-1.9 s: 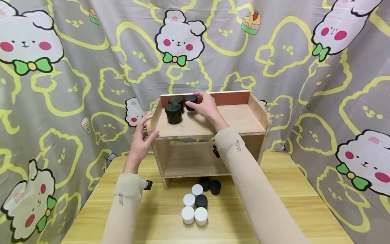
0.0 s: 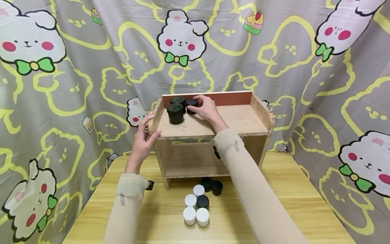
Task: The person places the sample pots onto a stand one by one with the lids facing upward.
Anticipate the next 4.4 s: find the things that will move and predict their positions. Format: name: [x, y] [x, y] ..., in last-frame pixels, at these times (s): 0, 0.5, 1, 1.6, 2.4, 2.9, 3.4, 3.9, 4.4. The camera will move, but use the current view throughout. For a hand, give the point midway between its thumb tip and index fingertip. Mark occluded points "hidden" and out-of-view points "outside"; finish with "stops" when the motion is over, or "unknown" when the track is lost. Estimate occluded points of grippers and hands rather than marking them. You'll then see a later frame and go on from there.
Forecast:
right hand: [191, 102] [191, 101] [193, 98] [198, 116] [204, 165] [205, 190] [208, 199] [206, 201] [204, 203]

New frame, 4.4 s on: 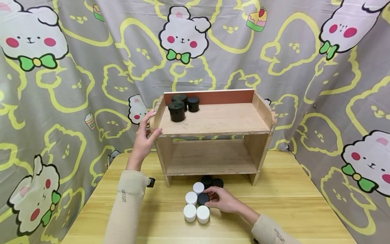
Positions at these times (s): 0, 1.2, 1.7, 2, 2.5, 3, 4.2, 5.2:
small black sample pot: [204, 200] [205, 195] [205, 190] [206, 187] [207, 178] [208, 169] [203, 139] [200, 113]
right hand: [204, 201] [206, 195] [207, 190] [207, 186] [208, 178] [208, 168] [205, 137] [201, 110]

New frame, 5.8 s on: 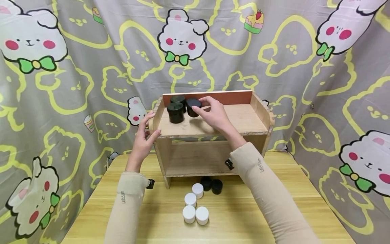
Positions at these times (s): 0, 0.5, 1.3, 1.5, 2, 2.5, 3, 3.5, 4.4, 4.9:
right hand: [195, 104] [193, 104] [193, 106] [193, 106] [192, 107] [193, 107] [193, 107] [193, 107] [201, 113] [205, 136]

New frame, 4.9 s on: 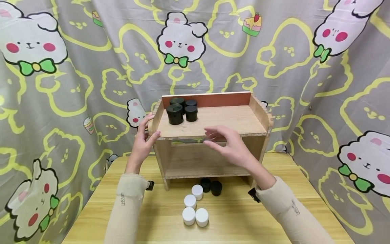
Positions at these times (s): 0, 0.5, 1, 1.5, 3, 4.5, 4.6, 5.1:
small black sample pot: [216, 188] [216, 188] [216, 188] [216, 188] [216, 189] [219, 186] [219, 183] [220, 174]
right hand: [205, 137] [210, 167] [214, 184] [221, 191] [216, 191] [219, 186] [219, 184] [219, 175]

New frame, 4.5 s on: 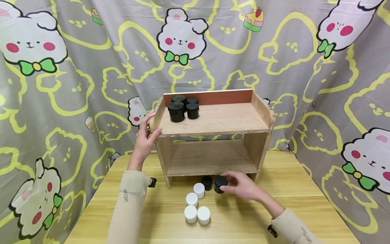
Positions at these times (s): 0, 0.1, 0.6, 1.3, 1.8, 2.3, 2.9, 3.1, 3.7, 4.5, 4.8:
small black sample pot: [221, 184] [221, 182] [221, 173] [221, 162] [221, 153] [221, 140] [217, 116] [215, 111] [208, 104] stops
right hand: [221, 185] [220, 183] [220, 174] [222, 162] [223, 154] [222, 140] [217, 114] [216, 109] [209, 102] [207, 99] [206, 99]

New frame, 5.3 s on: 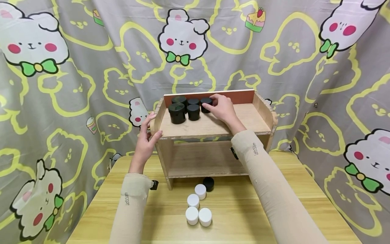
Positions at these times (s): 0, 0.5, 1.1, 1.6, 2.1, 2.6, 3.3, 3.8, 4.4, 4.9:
right hand: [207, 100] [207, 101] [207, 101] [211, 102] [215, 114] [221, 131] [228, 160] [224, 177] [218, 189] [212, 186]

